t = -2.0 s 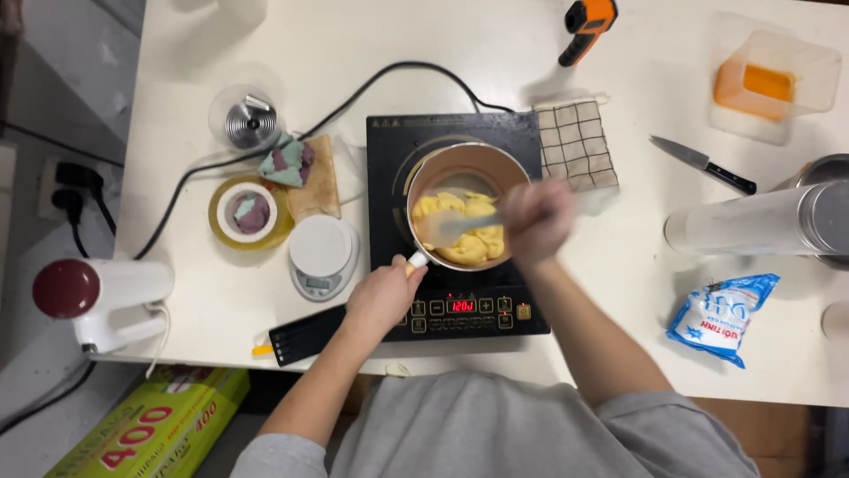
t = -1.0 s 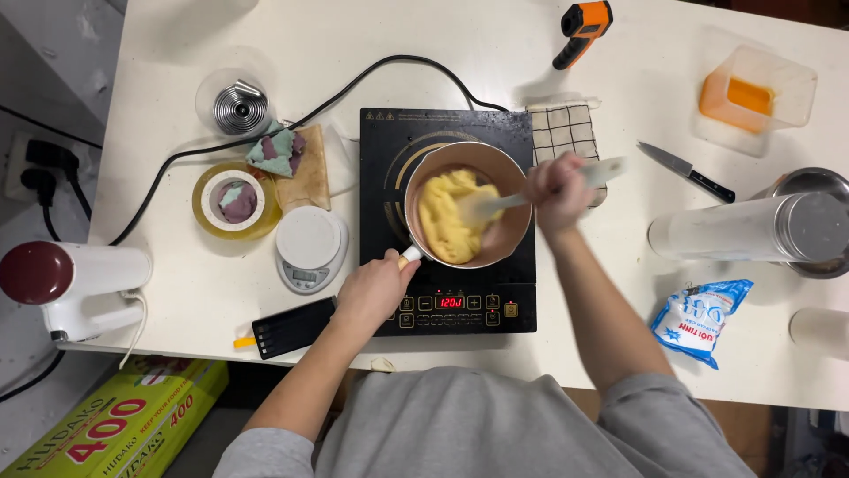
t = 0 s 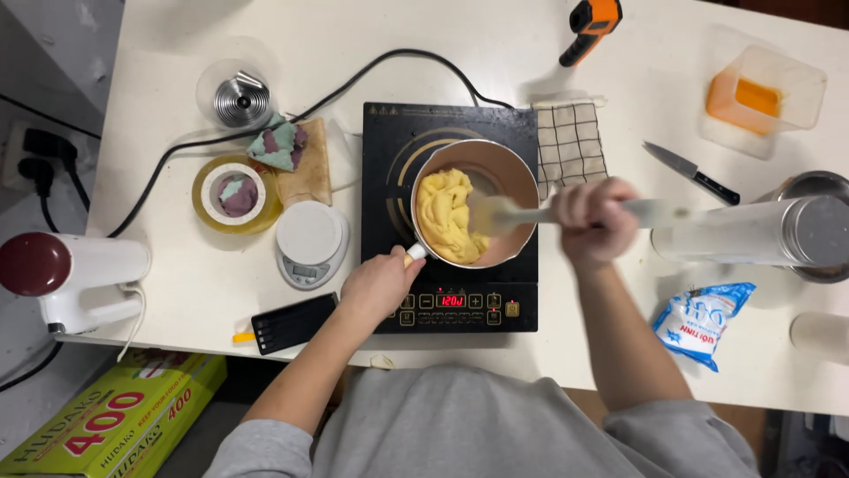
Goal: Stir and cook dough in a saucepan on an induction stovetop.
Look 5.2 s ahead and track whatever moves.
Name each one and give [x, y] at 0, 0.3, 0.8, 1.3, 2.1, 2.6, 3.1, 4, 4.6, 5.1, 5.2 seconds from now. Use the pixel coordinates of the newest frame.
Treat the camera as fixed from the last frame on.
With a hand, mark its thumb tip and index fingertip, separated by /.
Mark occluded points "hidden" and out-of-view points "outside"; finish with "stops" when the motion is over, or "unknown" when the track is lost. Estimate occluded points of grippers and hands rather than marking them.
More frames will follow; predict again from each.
saucepan with wooden handle: [474, 204] [480, 205] [480, 206] [479, 207] [476, 204] [483, 205] [478, 194] [473, 191] [486, 200] [483, 190] [482, 193]
pale blue silicone spatula: [564, 214] [553, 206] [542, 207] [603, 223] [607, 205] [586, 232] [582, 204] [500, 211] [598, 181] [582, 176] [581, 186]
yellow dough: [448, 216] [452, 216] [450, 211] [452, 201] [464, 187] [478, 216] [480, 214] [464, 221] [488, 225] [478, 218] [468, 219]
left hand: [422, 260]/[398, 266] [424, 260]/[400, 263] [428, 260]/[404, 263] [427, 261]/[403, 266] [426, 261]/[403, 268] [427, 271]/[401, 272] [421, 273]/[398, 277] [417, 270]/[396, 275] [428, 286]/[415, 294] [440, 283]/[432, 294] [440, 284]/[430, 294]
right hand: [607, 204]/[602, 220] [601, 172]/[583, 193] [539, 181]/[545, 203] [663, 187]/[644, 192] [682, 186]/[653, 219] [607, 229]/[604, 243] [612, 195]/[600, 204] [514, 184]/[516, 216] [612, 146]/[608, 169] [615, 139]/[605, 156] [616, 154]/[601, 173]

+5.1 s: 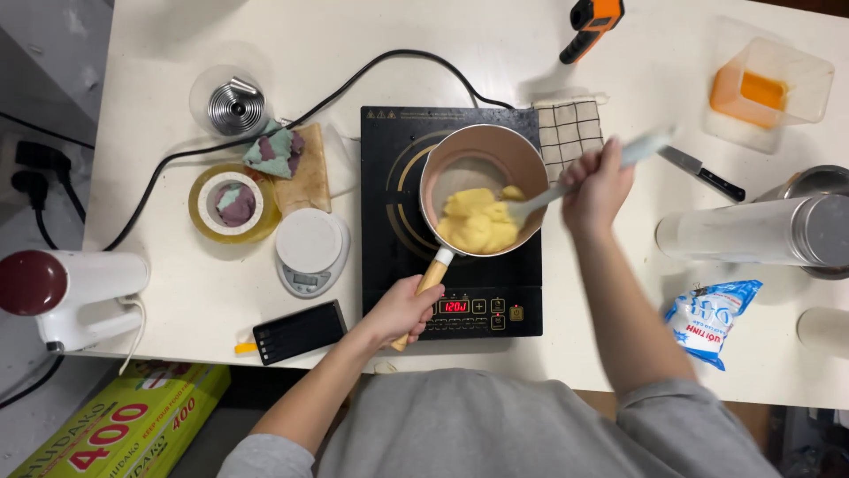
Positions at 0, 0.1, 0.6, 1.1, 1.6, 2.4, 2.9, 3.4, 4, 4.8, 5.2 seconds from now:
saucepan with wooden handle: [483, 193] [482, 196] [490, 199] [492, 198] [485, 196] [494, 205] [493, 206] [496, 208] [495, 205] [482, 200] [483, 197]
pale blue silicone spatula: [584, 177] [583, 187] [565, 176] [601, 192] [565, 173] [595, 165] [600, 161] [624, 173] [590, 214] [573, 200] [561, 193]
yellow dough: [479, 220] [468, 222] [473, 214] [474, 211] [454, 206] [482, 208] [484, 209] [489, 211] [480, 222] [465, 229] [467, 220]
right hand: [617, 139]/[607, 157] [618, 155]/[603, 175] [579, 150]/[577, 155] [612, 156]/[606, 170] [600, 131]/[576, 157] [632, 117]/[618, 136] [635, 112]/[624, 129] [655, 134]/[650, 147] [610, 207]/[594, 225] [606, 165]/[594, 196] [592, 146]/[577, 173]

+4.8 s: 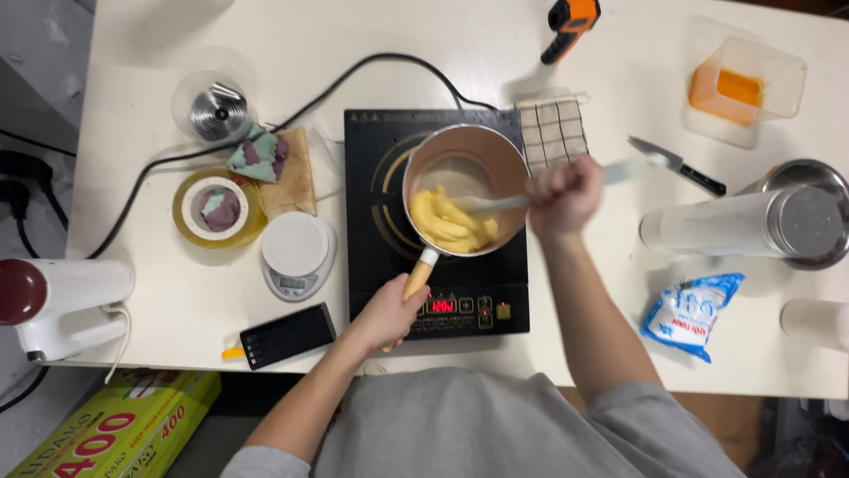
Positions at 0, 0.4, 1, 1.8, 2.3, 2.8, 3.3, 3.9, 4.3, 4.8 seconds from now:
saucepan with wooden handle: [466, 193] [467, 189] [468, 190] [474, 193] [474, 194] [475, 196] [472, 191] [483, 200] [483, 199] [479, 193]
pale blue silicone spatula: [554, 189] [542, 182] [532, 153] [571, 173] [601, 218] [609, 166] [559, 172] [584, 191] [599, 183] [551, 166]
yellow dough: [450, 222] [451, 212] [452, 195] [467, 194] [456, 209] [464, 201] [447, 191] [466, 192] [475, 196] [475, 190]
left hand: [427, 287]/[419, 295] [431, 283]/[423, 293] [435, 288]/[424, 297] [436, 288]/[425, 298] [437, 288]/[425, 301] [439, 291]/[430, 303] [447, 289]/[437, 300] stops
right hand: [585, 153]/[574, 184] [571, 134]/[557, 162] [544, 109]/[530, 138] [594, 154]/[588, 168] [641, 197]/[627, 220] [617, 128]/[606, 153] [613, 136]/[589, 159] [619, 148]/[600, 170] [632, 142]/[621, 156] [567, 125]/[561, 141]

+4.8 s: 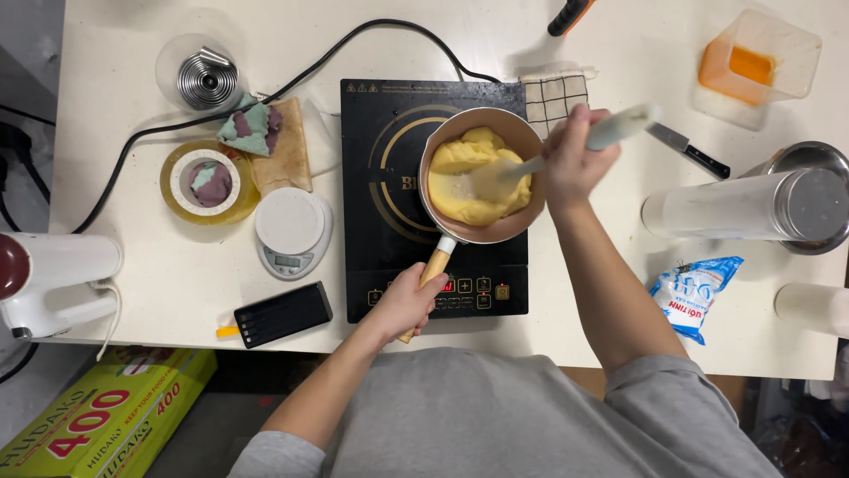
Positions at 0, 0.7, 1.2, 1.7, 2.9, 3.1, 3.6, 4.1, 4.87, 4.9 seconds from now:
saucepan with wooden handle: [483, 178] [476, 178] [477, 179] [479, 192] [458, 150] stops
pale blue silicone spatula: [560, 153] [608, 173] [517, 213] [515, 99] [638, 196] [638, 203] [630, 180] [598, 153] [544, 160] [543, 161]
yellow dough: [478, 175] [473, 179] [461, 186] [466, 201] [449, 186] [449, 186] [449, 186] [445, 186] [449, 166] [448, 166]
left hand: [445, 275]/[435, 287] [446, 278]/[436, 288] [444, 280]/[433, 290] [431, 277]/[419, 283] [438, 327]/[425, 296] [441, 323]/[420, 290] [438, 327]/[418, 290] stops
right hand: [580, 110]/[572, 126] [654, 134]/[643, 145] [530, 193]/[524, 214] [539, 52]/[519, 89] [749, 160]/[692, 198] [741, 170]/[684, 206] [741, 149]/[677, 181] [645, 123]/[603, 158] [566, 128]/[551, 158] [565, 128]/[551, 158]

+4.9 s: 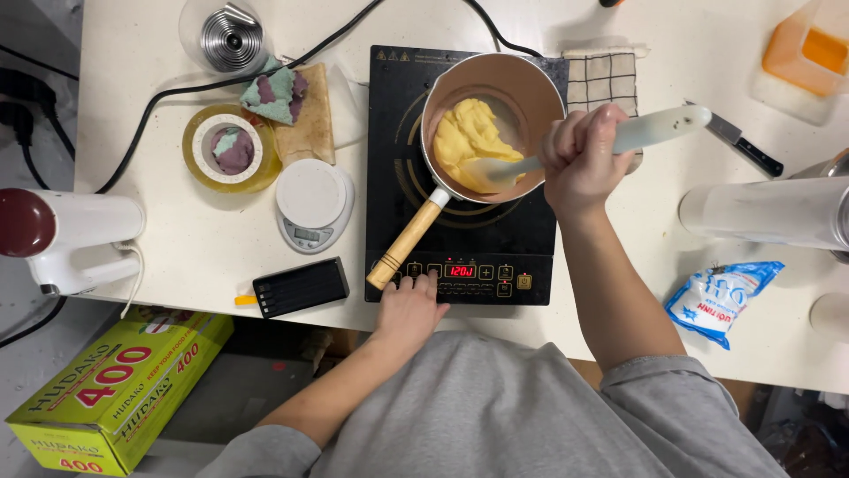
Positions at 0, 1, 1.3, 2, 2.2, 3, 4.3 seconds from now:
pale blue silicone spatula: [581, 147] [588, 139] [566, 147] [609, 139] [564, 139] [604, 122] [586, 135]
yellow dough: [472, 145] [469, 145] [476, 144] [471, 159] [486, 142] [487, 136] [487, 134]
right hand: [610, 112]/[589, 145] [606, 112]/[590, 130] [589, 127]/[572, 147] [636, 111]/[608, 139] [585, 103]/[581, 133] [604, 93]/[592, 116] [601, 95]/[590, 132]

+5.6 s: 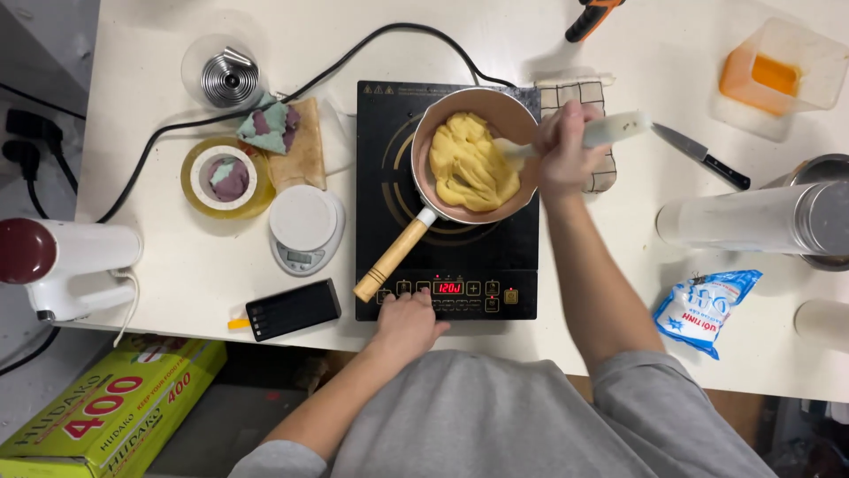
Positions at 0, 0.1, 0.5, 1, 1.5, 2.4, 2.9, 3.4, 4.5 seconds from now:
saucepan with wooden handle: [476, 158] [476, 158] [476, 158] [476, 158] [476, 158] [476, 158] [476, 158] [502, 213] [488, 213]
pale blue silicone spatula: [564, 139] [562, 153] [561, 154] [601, 145] [522, 167] [559, 143] [606, 164] [582, 130] [603, 212]
yellow dough: [471, 163] [464, 164] [465, 159] [471, 171] [447, 167] [490, 162] [492, 165] [478, 194] [463, 212]
left hand: [445, 330]/[422, 291] [447, 329]/[423, 289] [448, 327]/[423, 289] [449, 328]/[426, 303] [446, 327]/[423, 293] [449, 327]/[422, 293] [412, 274]/[418, 250] [461, 312]/[453, 302] [454, 325]/[446, 314]
right hand: [570, 112]/[563, 131] [578, 120]/[570, 145] [580, 122]/[570, 148] [613, 99]/[608, 127] [551, 125]/[542, 149] [602, 96]/[589, 121] [632, 136]/[619, 152] [606, 114]/[582, 142] [627, 180]/[612, 212]

